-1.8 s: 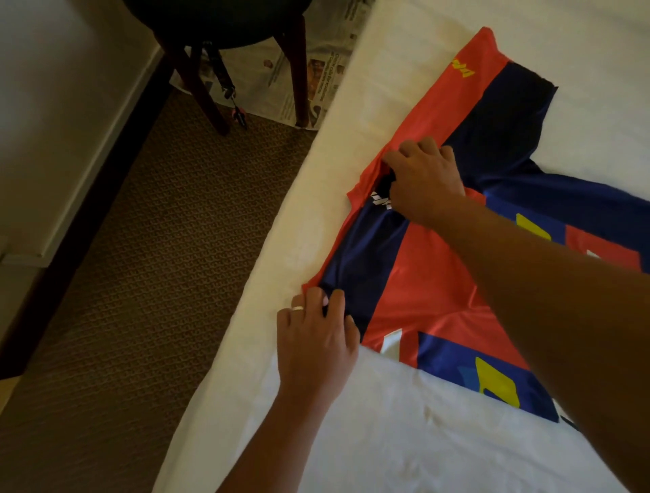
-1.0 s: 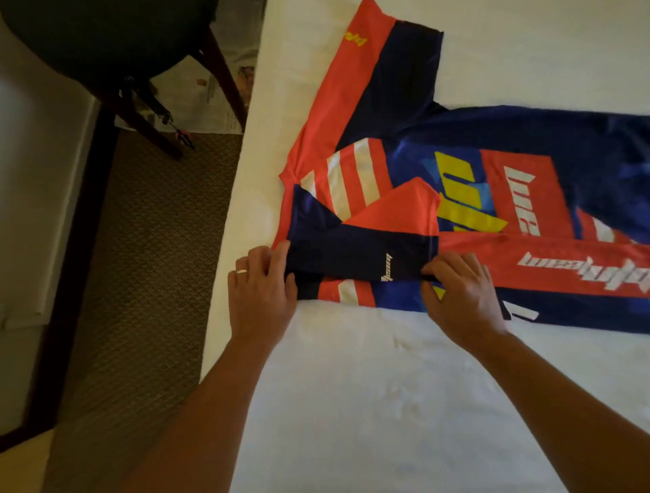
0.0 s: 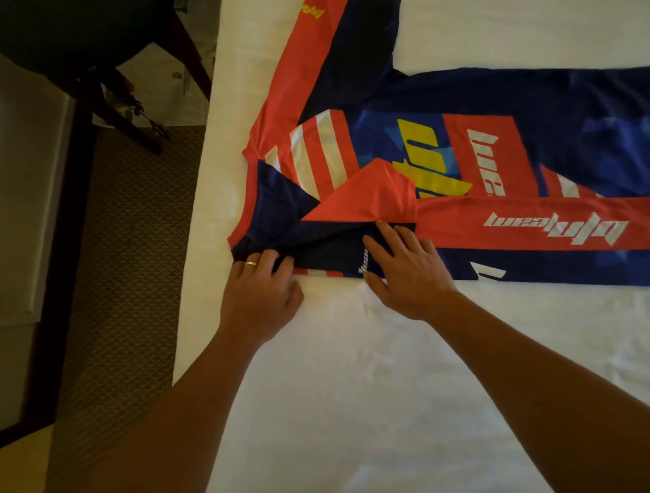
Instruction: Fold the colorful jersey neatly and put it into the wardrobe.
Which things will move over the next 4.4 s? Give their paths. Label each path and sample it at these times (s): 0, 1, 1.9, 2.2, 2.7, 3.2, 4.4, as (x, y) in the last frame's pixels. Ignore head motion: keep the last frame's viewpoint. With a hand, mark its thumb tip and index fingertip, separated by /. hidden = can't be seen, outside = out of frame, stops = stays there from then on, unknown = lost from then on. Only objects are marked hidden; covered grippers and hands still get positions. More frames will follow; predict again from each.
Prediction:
red and blue patterned jersey: (447, 173) (461, 179) (457, 259) (457, 259) (448, 264) (457, 268) (458, 308)
left hand: (294, 279)/(284, 259) (335, 271)/(343, 245) (396, 360)/(369, 367) (433, 238)/(424, 247) (425, 168)/(426, 144) (414, 168)/(415, 162) (464, 297)/(433, 304)
right hand: (367, 270)/(370, 236) (619, 276)/(604, 251) (647, 348)/(638, 338) (647, 239)/(638, 240) (613, 176)/(618, 147) (640, 180)/(638, 173) outside

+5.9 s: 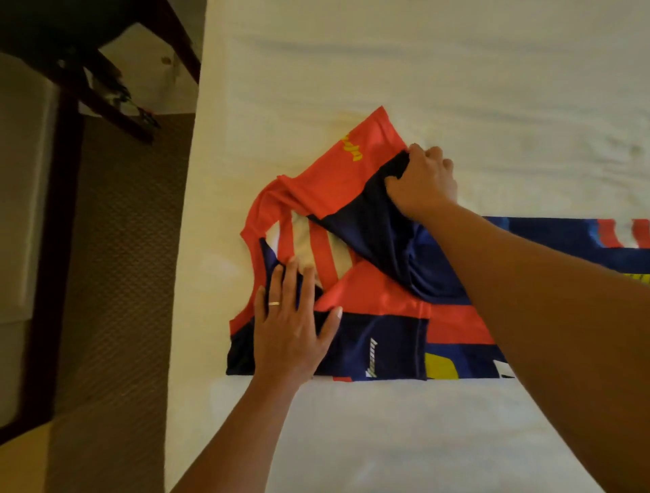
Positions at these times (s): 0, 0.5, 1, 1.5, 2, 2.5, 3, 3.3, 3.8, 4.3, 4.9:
red and blue patterned jersey: (432, 295) (441, 302) (467, 301) (462, 302) (453, 293) (446, 301) (440, 293) (450, 297) (454, 308) (473, 308) (463, 294)
left hand: (335, 306)/(305, 268) (275, 254)/(286, 268) (290, 331)/(278, 317) (263, 351)/(266, 353) (244, 237)/(240, 227) (237, 202)/(239, 198) (287, 282)/(276, 239) (272, 319)/(240, 290) (270, 393)/(273, 404) (326, 261)/(317, 252) (295, 238)/(288, 228)
right hand: (392, 175)/(411, 155) (358, 176)/(356, 168) (371, 334)/(379, 336) (373, 347)/(378, 352) (388, 239)/(383, 230) (385, 218)/(382, 208) (332, 320)/(340, 275) (341, 347)/(343, 306) (349, 370)/(344, 337) (341, 299)/(345, 294) (413, 233)/(420, 257)

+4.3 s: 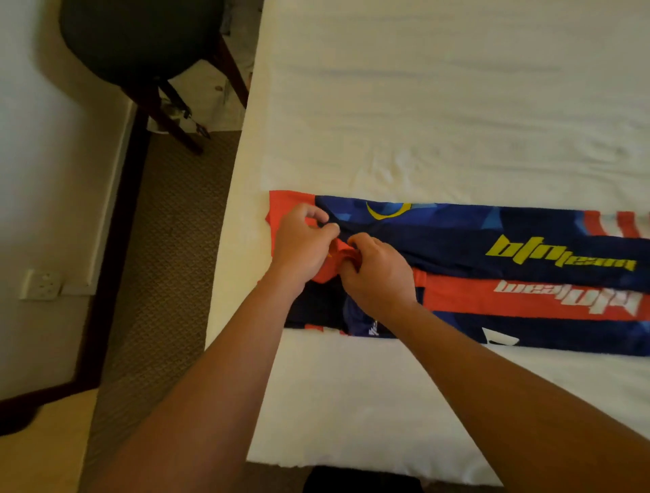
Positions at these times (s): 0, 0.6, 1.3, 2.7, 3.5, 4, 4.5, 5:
red and blue patterned jersey: (457, 272) (452, 261) (453, 259) (472, 274) (487, 273) (485, 268) (396, 262) (351, 262)
left hand: (335, 222)/(328, 216) (314, 216)/(308, 209) (302, 188)/(294, 198) (480, 290)/(473, 264) outside outside (430, 314)/(433, 305) (297, 307)/(292, 315)
right hand: (346, 256)/(349, 254) (410, 214)/(415, 233) (420, 215)/(419, 233) (531, 250)/(528, 230) outside outside/(646, 216) (436, 210)/(436, 210) (309, 201)/(312, 210)

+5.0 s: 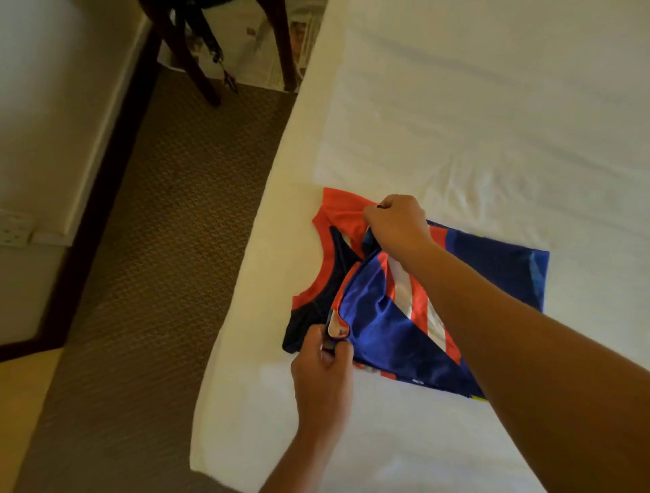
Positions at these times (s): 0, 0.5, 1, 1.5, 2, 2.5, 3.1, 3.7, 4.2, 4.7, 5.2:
red and blue patterned jersey: (416, 303) (400, 297) (411, 295) (413, 299) (488, 264) (497, 268) (465, 325) (440, 316) (450, 319) (460, 325) (509, 368)
left hand: (341, 342)/(338, 355) (293, 342)/(294, 360) (392, 264)/(376, 223) (380, 240)/(380, 200) (449, 191)/(431, 195) (411, 303)/(406, 295) (437, 347)/(413, 331) (422, 295)/(410, 252) (383, 278)/(349, 284) (396, 298)/(386, 290) (397, 346)/(381, 308)
right hand: (373, 214)/(372, 225) (334, 203)/(338, 217) (435, 277)/(447, 248) (480, 272)/(486, 228) (608, 235)/(601, 242) (590, 333)/(587, 324) (522, 362)/(523, 360) (489, 318)/(499, 284) (545, 325)/(558, 317) (553, 321)/(541, 316) outside

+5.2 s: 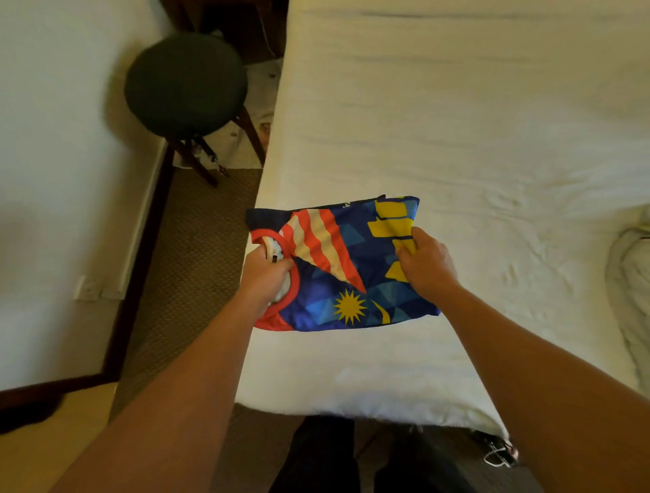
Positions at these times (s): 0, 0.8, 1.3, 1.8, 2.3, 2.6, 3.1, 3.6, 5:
red and blue patterned jersey: (340, 264) (206, 473) outside outside outside outside outside outside outside
left hand: (291, 259)/(286, 249) (93, 490)/(68, 476) outside outside outside outside outside outside outside
right hand: (403, 242)/(404, 242) (282, 331)/(264, 311) outside outside outside outside outside outside outside

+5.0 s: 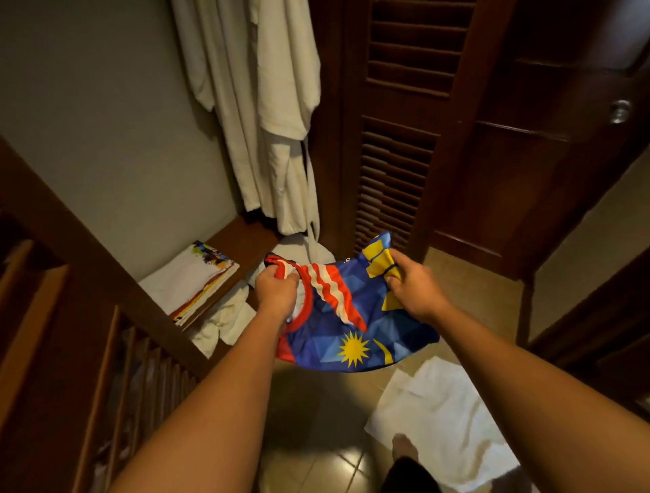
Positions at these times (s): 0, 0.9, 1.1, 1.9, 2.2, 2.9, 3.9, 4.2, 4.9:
red and blue patterned jersey: (347, 310) (260, 220) (233, 229) (215, 276) (188, 265) (182, 277) stops
left hand: (294, 271)/(283, 269) (210, 213)/(205, 214) (190, 229)/(189, 227) (179, 284)/(167, 278) (149, 277)/(138, 269) (181, 283)/(162, 286) (202, 279)/(195, 281) (210, 267)/(206, 272) (214, 218)/(207, 225)
right hand: (388, 278)/(378, 250) (279, 188)/(262, 176) (248, 201)/(232, 191) (224, 251)/(214, 244) (203, 238)/(195, 234) (196, 257)/(192, 249) (220, 257)/(214, 251) (225, 255)/(222, 251) (230, 202)/(226, 204)

